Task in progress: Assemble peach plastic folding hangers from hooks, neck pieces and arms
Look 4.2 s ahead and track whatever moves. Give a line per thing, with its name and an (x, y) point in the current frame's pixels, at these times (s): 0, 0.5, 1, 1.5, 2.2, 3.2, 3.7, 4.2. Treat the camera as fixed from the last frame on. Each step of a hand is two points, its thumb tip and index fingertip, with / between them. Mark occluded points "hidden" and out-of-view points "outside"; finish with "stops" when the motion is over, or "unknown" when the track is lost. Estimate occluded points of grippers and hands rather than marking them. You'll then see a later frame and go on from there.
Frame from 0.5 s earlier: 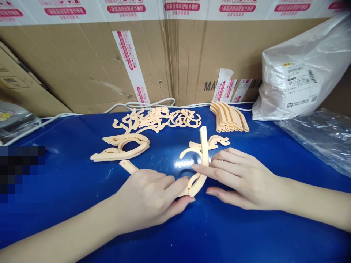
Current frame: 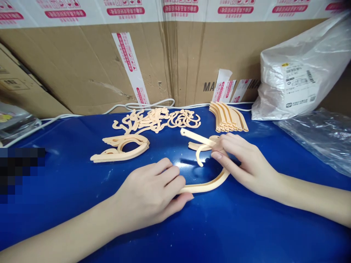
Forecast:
peach folding hanger with hook and two arms: (218, 162) (223, 145) (229, 141) (222, 154) (220, 152) (221, 156) stops
small peach hooked clip piece: (199, 147) (199, 147) (211, 143) (162, 153) (162, 152) (179, 174) (179, 175) (184, 180)
small peach hooked clip piece: (214, 139) (214, 139) (219, 140) (168, 147) (168, 147) (159, 152) stops
left hand: (190, 193)/(180, 188) (198, 184)/(195, 174) (212, 178)/(212, 148) (161, 172)/(164, 156) (164, 155)/(166, 146) (175, 178)/(179, 177) (182, 177)/(183, 186) (184, 184)/(181, 196)
right hand: (215, 155)/(216, 161) (230, 133)/(223, 127) (237, 130)/(232, 126) (226, 142)/(226, 146) (223, 143)/(221, 143) (216, 181)/(216, 179) (210, 184)/(210, 177) (206, 185)/(204, 175)

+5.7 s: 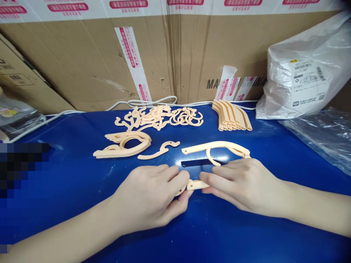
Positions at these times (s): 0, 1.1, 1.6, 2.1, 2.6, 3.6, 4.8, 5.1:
peach folding hanger with hook and two arms: (218, 162) (215, 163) (204, 158) (204, 160) (206, 151) (208, 153) (214, 152) (212, 149)
small peach hooked clip piece: (181, 190) hidden hidden hidden hidden hidden (148, 152) (177, 149)
left hand: (185, 188)/(180, 191) (191, 193)/(185, 192) (181, 181)/(177, 180) (180, 182)/(177, 179) (178, 177)/(180, 170) (175, 182)/(191, 169) (171, 191)/(181, 190) (169, 167)/(178, 171)
right hand: (206, 189)/(204, 181) (206, 194)/(196, 178) (213, 168)/(209, 157) (211, 164)/(203, 152) (213, 156)/(205, 144) (216, 153)/(205, 144) (213, 150)/(207, 140) (214, 148)/(207, 140)

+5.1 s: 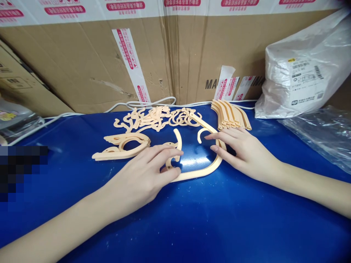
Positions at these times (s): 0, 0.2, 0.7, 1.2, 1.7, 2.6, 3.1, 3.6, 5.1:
peach folding hanger with hook and two arms: (211, 150) (210, 150) (212, 154) (212, 156) (212, 156) (202, 157) (200, 163) (202, 170) (180, 199)
small peach hooked clip piece: (177, 150) (178, 151) (187, 166) (188, 171) (194, 173) (181, 160) (182, 159) (183, 159) (187, 169)
left hand: (169, 169)/(178, 173) (164, 165)/(174, 169) (171, 179)/(178, 180) (173, 181)/(181, 186) (183, 197)/(189, 189) (168, 164)/(178, 157) (168, 161)/(174, 158) (171, 162)/(171, 160) (179, 174)/(187, 171)
right hand: (213, 148)/(206, 141) (213, 149)/(206, 142) (212, 153)/(205, 147) (213, 151)/(205, 145) (212, 151)/(206, 144) (211, 161)/(200, 155) (211, 168)/(198, 161) (215, 197)/(200, 173) (215, 223)/(211, 194)

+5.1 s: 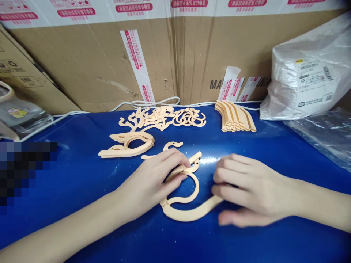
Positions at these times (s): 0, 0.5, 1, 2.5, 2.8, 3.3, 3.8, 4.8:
peach folding hanger with hook and two arms: (184, 197) (184, 185) (185, 174) (187, 187) (188, 178) (187, 169) (184, 165) (184, 161)
small peach hooked clip piece: (191, 168) (190, 162) (190, 151) (190, 147) (190, 148) (190, 149) (188, 147) (190, 144)
small peach hooked clip piece: (165, 149) (170, 147) (168, 143) (197, 172) (231, 142) (215, 149) (215, 151) (228, 160)
left hand: (183, 173)/(191, 170) (170, 155)/(169, 152) (163, 151)/(167, 142) (185, 172)/(192, 166) (196, 195)/(197, 188) (190, 187)/(188, 188) (187, 182)/(182, 184) (188, 175)/(182, 179)
right hand: (219, 221)/(214, 194) (213, 209)/(195, 171) (213, 199)/(195, 174) (219, 206)/(194, 167) (249, 141)/(232, 136) (225, 156)/(210, 145) (220, 156)/(205, 148) (220, 168)/(222, 169)

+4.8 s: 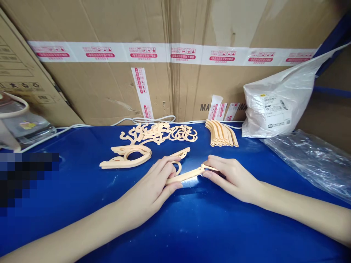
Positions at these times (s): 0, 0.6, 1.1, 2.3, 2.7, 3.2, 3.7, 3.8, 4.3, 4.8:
peach folding hanger with hook and two arms: (177, 169) (176, 169) (179, 163) (179, 152) (179, 153) (179, 153) (180, 154) (181, 154) (179, 156) (180, 158)
small peach hooked clip piece: (182, 156) (180, 154) (179, 147) stops
small peach hooked clip piece: (210, 168) (208, 168) (206, 162) (198, 152) hidden hidden hidden hidden hidden hidden
left hand: (180, 180)/(175, 185) (180, 178)/(175, 182) (184, 175)/(185, 174) (181, 162)/(180, 166) (181, 163)/(179, 166) (181, 162)/(180, 167) (182, 163)/(181, 167) stops
right hand: (204, 175)/(207, 177) (201, 171)/(207, 178) (202, 165)/(210, 174) (196, 156)/(201, 158) (195, 157)/(202, 157) (195, 157)/(202, 156) (197, 158)/(205, 156) stops

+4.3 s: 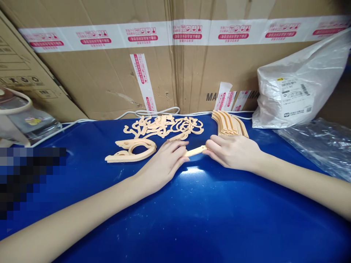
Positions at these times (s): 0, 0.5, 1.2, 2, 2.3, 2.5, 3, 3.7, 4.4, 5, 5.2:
peach folding hanger with hook and two arms: (185, 149) (186, 151) (187, 151) (188, 151) (185, 158) (180, 160) (176, 160) (177, 162) stops
small peach hooked clip piece: hidden hidden hidden hidden (217, 173) (212, 191) (187, 178) (190, 181) stops
left hand: (188, 158)/(189, 159) (189, 159)/(189, 161) (190, 159)/(191, 161) (190, 160)/(191, 161) (190, 160)/(193, 158) (185, 152)/(193, 148) (180, 149)/(187, 143) (183, 157)/(189, 146) (175, 161)/(191, 147) stops
right hand: (204, 152)/(213, 149) (204, 153)/(213, 150) (204, 154)/(215, 151) (205, 156)/(215, 154) (211, 176)/(215, 170) (212, 188)/(211, 186) (205, 191)/(195, 191) (203, 213)/(201, 191) (203, 207)/(200, 190) (203, 202)/(205, 192) (203, 200)/(208, 193)

